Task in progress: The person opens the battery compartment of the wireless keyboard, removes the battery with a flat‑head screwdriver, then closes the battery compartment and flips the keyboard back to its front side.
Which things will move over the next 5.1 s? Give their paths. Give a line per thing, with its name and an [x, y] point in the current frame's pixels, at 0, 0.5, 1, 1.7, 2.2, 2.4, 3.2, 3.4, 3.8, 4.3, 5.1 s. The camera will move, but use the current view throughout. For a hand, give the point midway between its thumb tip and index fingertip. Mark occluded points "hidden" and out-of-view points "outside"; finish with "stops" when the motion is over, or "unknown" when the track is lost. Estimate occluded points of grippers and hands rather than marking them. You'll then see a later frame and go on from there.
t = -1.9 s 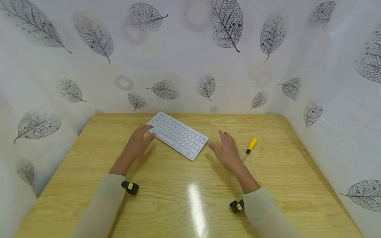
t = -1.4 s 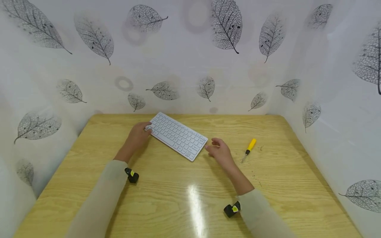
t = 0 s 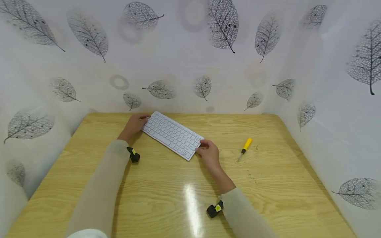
white wireless keyboard: [173, 135] [173, 135] [172, 135] [172, 136] [174, 137] [175, 138] [177, 142] [178, 143] [181, 145] [183, 148] [183, 153]
left hand: [148, 117] [148, 116] [148, 116] [146, 119] [146, 123] [147, 125] [146, 134] [146, 138] [148, 142] [149, 146] [149, 151]
right hand: [197, 146] [196, 147] [196, 147] [197, 146] [202, 144] [204, 144] [208, 143] [210, 142] [212, 142] [215, 144] [216, 149]

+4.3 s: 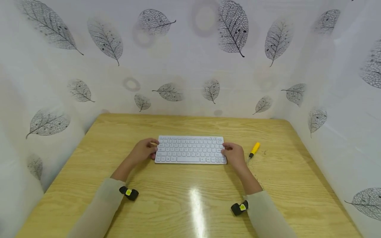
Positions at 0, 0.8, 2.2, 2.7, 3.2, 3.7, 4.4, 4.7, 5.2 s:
left hand: [157, 146] [157, 151] [155, 148] [157, 143] [157, 143] [158, 143] [156, 138] [154, 136] [156, 127]
right hand: [222, 147] [223, 152] [223, 154] [225, 162] [225, 165] [226, 166] [224, 166] [222, 164] [220, 164]

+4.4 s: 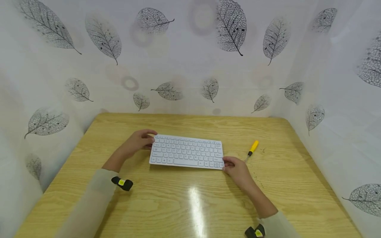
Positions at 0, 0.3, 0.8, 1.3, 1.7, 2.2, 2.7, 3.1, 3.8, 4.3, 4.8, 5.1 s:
white wireless keyboard: [188, 151] [186, 150] [186, 146] [185, 140] [187, 136] [189, 133] [189, 131] [191, 130] [195, 129] [199, 128] [202, 128] [204, 128]
left hand: [155, 137] [153, 135] [155, 126] [158, 114] [162, 107] [169, 101] [174, 97] [178, 96] [187, 94] [194, 93] [199, 91] [202, 91]
right hand: [223, 164] [221, 163] [220, 162] [216, 161] [213, 160] [211, 158] [205, 157] [203, 153] [198, 136] [199, 120] [203, 109] [204, 107]

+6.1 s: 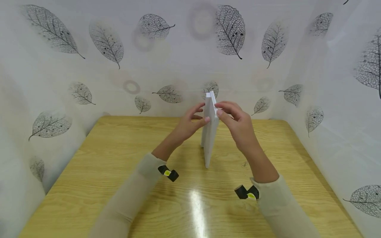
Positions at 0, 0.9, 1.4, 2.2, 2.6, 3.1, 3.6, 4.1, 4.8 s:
white wireless keyboard: [210, 129] [221, 129] [227, 130] [219, 136] [208, 140] [202, 144] [200, 148] [195, 151] [193, 154]
left hand: [207, 110] [219, 126] [224, 128] [216, 133] [207, 137] [200, 141] [191, 145] [186, 147] [184, 149]
right hand: [217, 109] [235, 112] [248, 113] [249, 123] [240, 131] [235, 141] [232, 148] [226, 156] [224, 160]

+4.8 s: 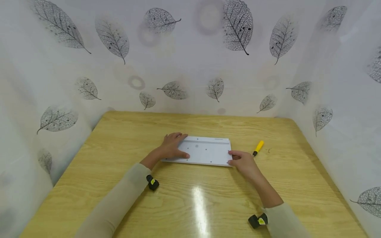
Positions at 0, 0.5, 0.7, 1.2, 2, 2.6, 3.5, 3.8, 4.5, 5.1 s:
left hand: [188, 145] [188, 145] [188, 145] [189, 146] [188, 145] [191, 139] [215, 141] [217, 141] stops
right hand: [228, 158] [228, 158] [228, 159] [229, 159] [229, 146] [226, 140] stops

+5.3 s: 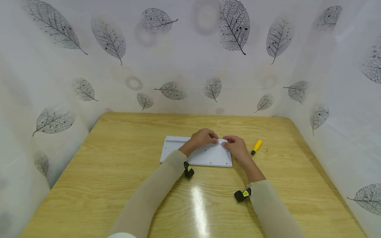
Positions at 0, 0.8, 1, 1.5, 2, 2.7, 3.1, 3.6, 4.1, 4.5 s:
small white battery cover: [220, 141] [220, 141] [220, 141] [220, 141] [220, 140] [216, 135] [204, 132] [188, 130] [179, 130] [176, 130]
left hand: [218, 141] [218, 140] [218, 140] [218, 140] [219, 140] [214, 134] [202, 131] [186, 129] [177, 129] [173, 129]

